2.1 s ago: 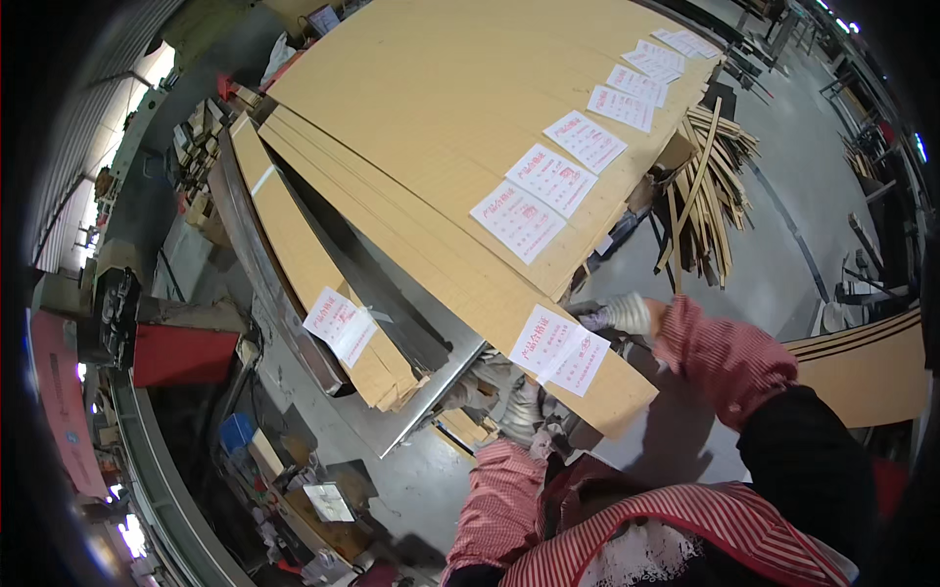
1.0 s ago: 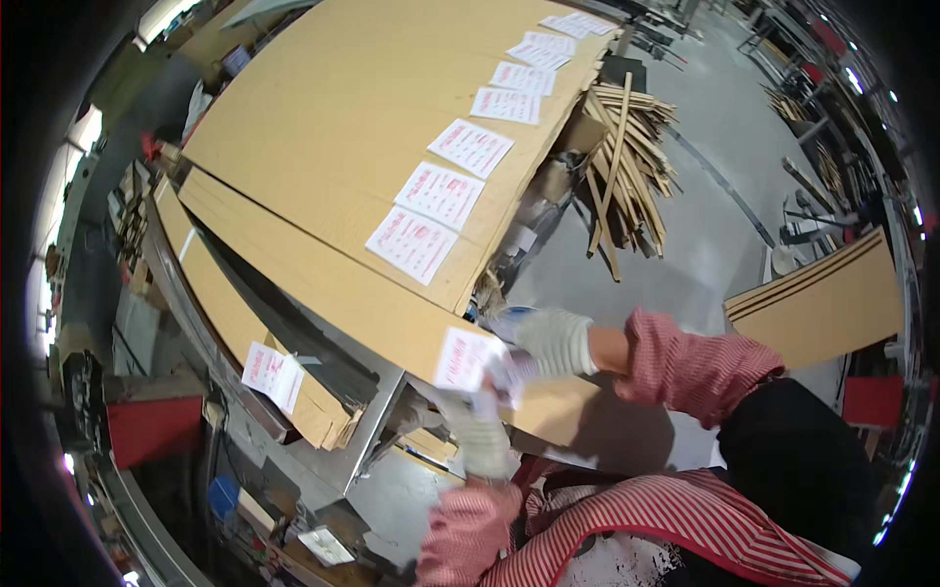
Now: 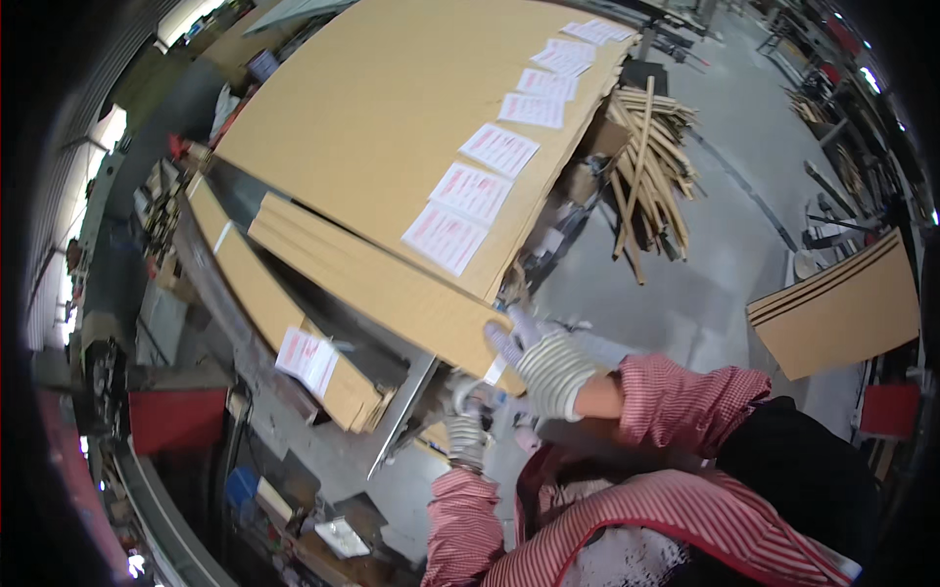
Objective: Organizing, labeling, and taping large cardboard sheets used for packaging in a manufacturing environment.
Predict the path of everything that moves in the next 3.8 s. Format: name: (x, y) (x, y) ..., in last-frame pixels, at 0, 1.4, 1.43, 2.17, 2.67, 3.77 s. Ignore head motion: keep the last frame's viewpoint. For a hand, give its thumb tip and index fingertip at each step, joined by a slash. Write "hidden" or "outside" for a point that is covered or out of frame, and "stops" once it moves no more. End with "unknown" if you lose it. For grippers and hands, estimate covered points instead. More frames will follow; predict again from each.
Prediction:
bundle of cardboard strips: (470, 340) (593, 389) (593, 389) (581, 410) (584, 393) (256, 299)
roll of white tape: (474, 396) (538, 301) (523, 320) (470, 377) (516, 325) (382, 327)
left hand: (486, 390)/(489, 393) (505, 383)/(469, 370) (489, 378)/(455, 365) (473, 376)/(479, 380) (523, 339)/(493, 325) (305, 361)/(270, 344)
right hand: (528, 386)/(506, 320) (538, 364)/(509, 331) (532, 381)/(485, 349) (526, 382)/(501, 312) (527, 334)/(518, 317) (374, 373)/(366, 357)

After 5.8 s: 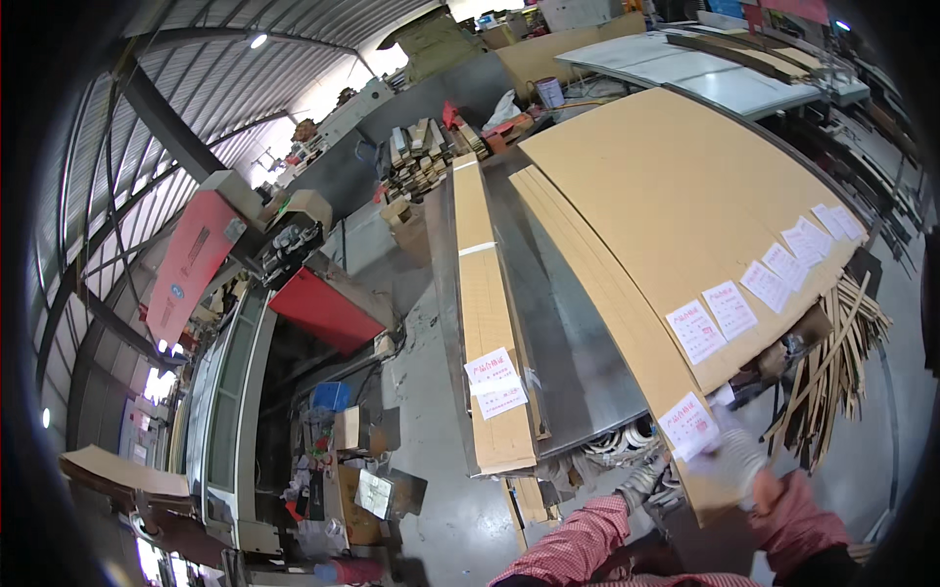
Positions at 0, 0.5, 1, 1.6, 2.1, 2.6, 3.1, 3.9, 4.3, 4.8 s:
bundle of cardboard strips: (617, 308) (617, 305) (627, 332) (670, 401) (679, 386) (688, 389) (720, 476) (720, 490) (712, 491) (730, 476)
roll of white tape: (720, 401) (708, 432) (734, 463) (717, 425) (671, 427) (716, 422) (707, 437) (720, 426) (642, 430) (712, 426)
left hand: (661, 464)/(660, 469) (708, 440)/(697, 418) (677, 466)/(681, 448) (653, 457)/(650, 469) (664, 435)/(671, 431) (710, 437)/(696, 394) (673, 440)/(672, 434) (662, 447)/(669, 461) (646, 432)/(653, 430) (708, 440)/(697, 399)
right hand: (688, 449)/(690, 420) (705, 444)/(714, 398) (719, 461)/(718, 448) (709, 453)/(707, 432) (678, 466)/(711, 406) (719, 431)/(724, 427) (702, 431)/(715, 413) (708, 423)/(697, 428) (675, 467)/(701, 407) (716, 434)/(720, 429)

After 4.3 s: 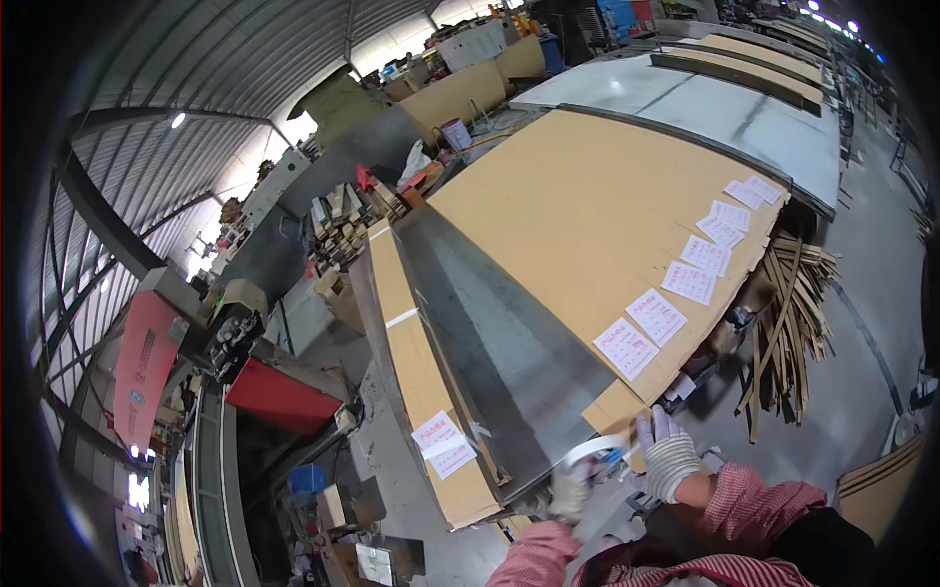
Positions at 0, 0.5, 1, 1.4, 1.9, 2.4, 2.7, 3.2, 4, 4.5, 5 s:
bundle of cardboard strips: (676, 492) (686, 469) (584, 421) (476, 343) stops
bundle of cardboard strips: hidden hidden (521, 270) (521, 270) (506, 290) (535, 296) (552, 306) (556, 304) (567, 305) (564, 308) (637, 351)
roll of white tape: (595, 452) (666, 425) (729, 422) (728, 428) (726, 423) (701, 423) (720, 415) (693, 375) (664, 396) (676, 411) (692, 433)
left hand: (599, 453)/(605, 449) (662, 443)/(638, 411) (463, 320)/(451, 312) (572, 394)/(555, 392) (605, 354)/(577, 343) (630, 371)/(610, 370) (656, 397)/(622, 408) (626, 458)/(618, 451) (661, 407)/(656, 405) (675, 407)/(658, 393) (671, 430)/(659, 425)
right hand: (638, 476)/(645, 416) (672, 431)/(675, 425) (718, 433)/(719, 423) (723, 430)/(717, 426) (724, 422)/(725, 425) (705, 392)/(694, 391) (703, 426)/(701, 409) (702, 414)/(679, 393) (671, 428)/(683, 380) (702, 408)/(698, 395) (697, 449)/(655, 429)

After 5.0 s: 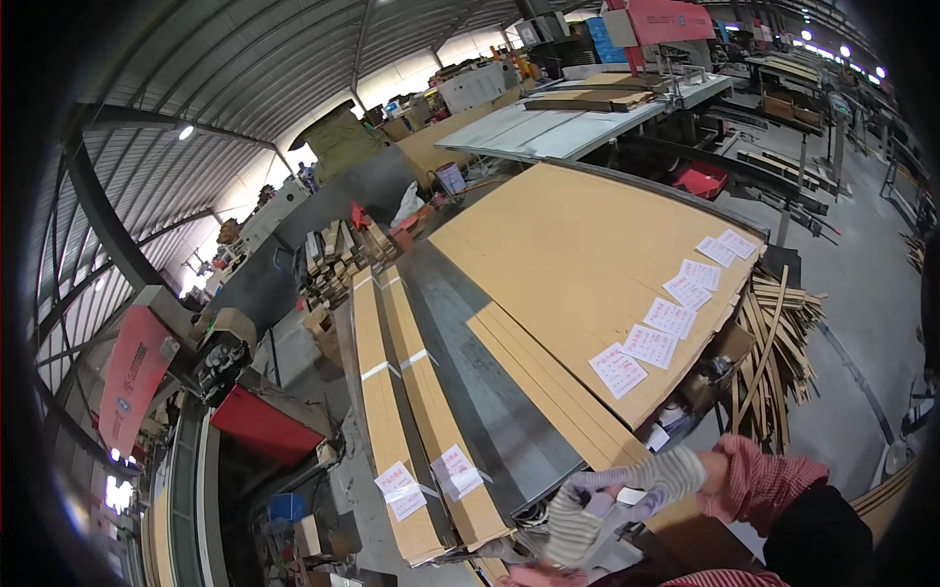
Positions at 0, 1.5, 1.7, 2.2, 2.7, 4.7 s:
bundle of cardboard strips: (580, 418) (577, 443) (634, 473) (686, 509) (670, 513) (464, 363)
roll of white tape: (632, 496) (641, 452) (690, 478) (627, 467) (656, 454) (726, 434)
left hand: (616, 490)/(604, 486) (620, 478)/(582, 463) (645, 515)/(611, 489) (591, 470)/(579, 464) (612, 494)/(622, 494) (579, 409)/(545, 397)
right hand: (635, 511)/(596, 491) (640, 472)/(640, 457) (672, 488)/(681, 469) (622, 462)/(599, 451) (646, 455)/(634, 461) (722, 446)/(715, 444)

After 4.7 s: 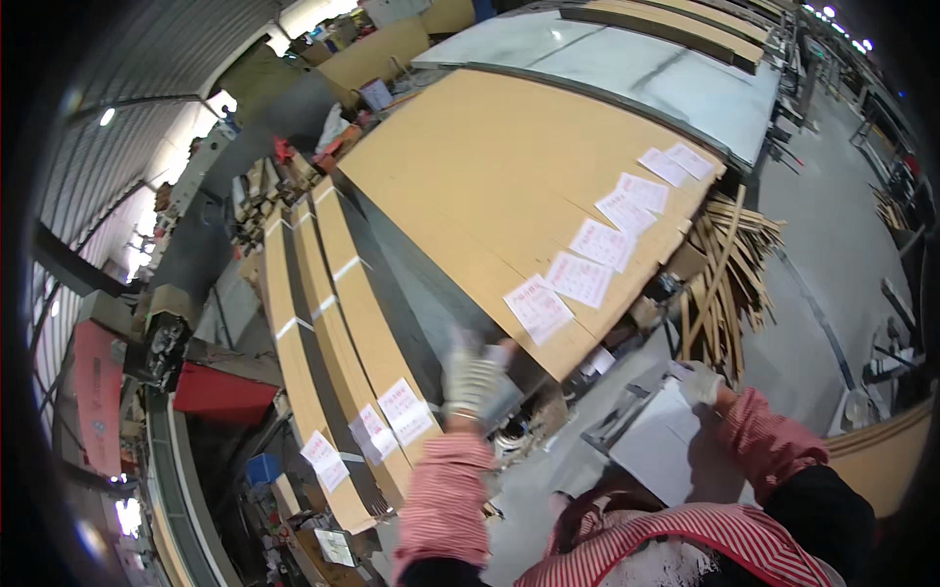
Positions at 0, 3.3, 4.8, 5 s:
bundle of cardboard strips: (429, 227) (572, 349) (612, 393) (656, 438)
roll of white tape: (679, 371) (639, 340) (654, 386) (611, 382)
left hand: (508, 346)/(471, 331) (560, 420)/(555, 425) (618, 439)/(596, 411) (589, 397)/(591, 393)
right hand: (675, 385)/(666, 381) (631, 392)/(596, 374) (639, 409)/(626, 389) (603, 379)/(619, 362)

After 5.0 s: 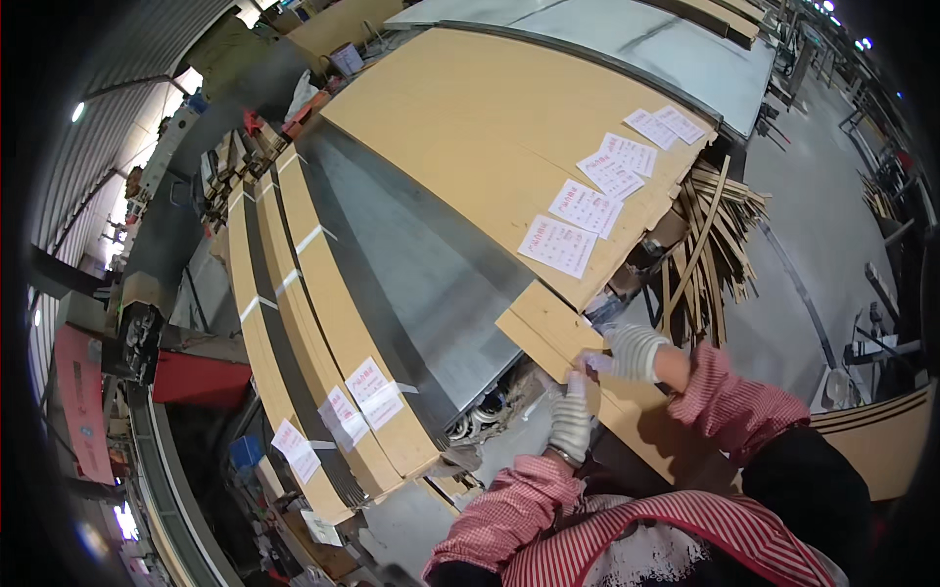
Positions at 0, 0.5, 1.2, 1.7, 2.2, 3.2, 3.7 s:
bundle of cardboard strips: (646, 418) (634, 408) (628, 420) (643, 407) (686, 450) hidden hidden
roll of white tape: (599, 357) (603, 316) (572, 345) (603, 337) (847, 433) (677, 503) hidden
left hand: (577, 374)/(578, 368) (538, 385)/(533, 388) (563, 357)/(556, 349) (596, 349)/(568, 319) (621, 341)/(607, 326) (619, 508)/(620, 465) (578, 525)/(587, 479)
right hand: (591, 354)/(607, 336) (596, 338)/(591, 329) (577, 390)/(580, 323) (602, 351)/(598, 345) (836, 437)/(844, 430) (635, 572)/(655, 512) (577, 555)/(584, 487)

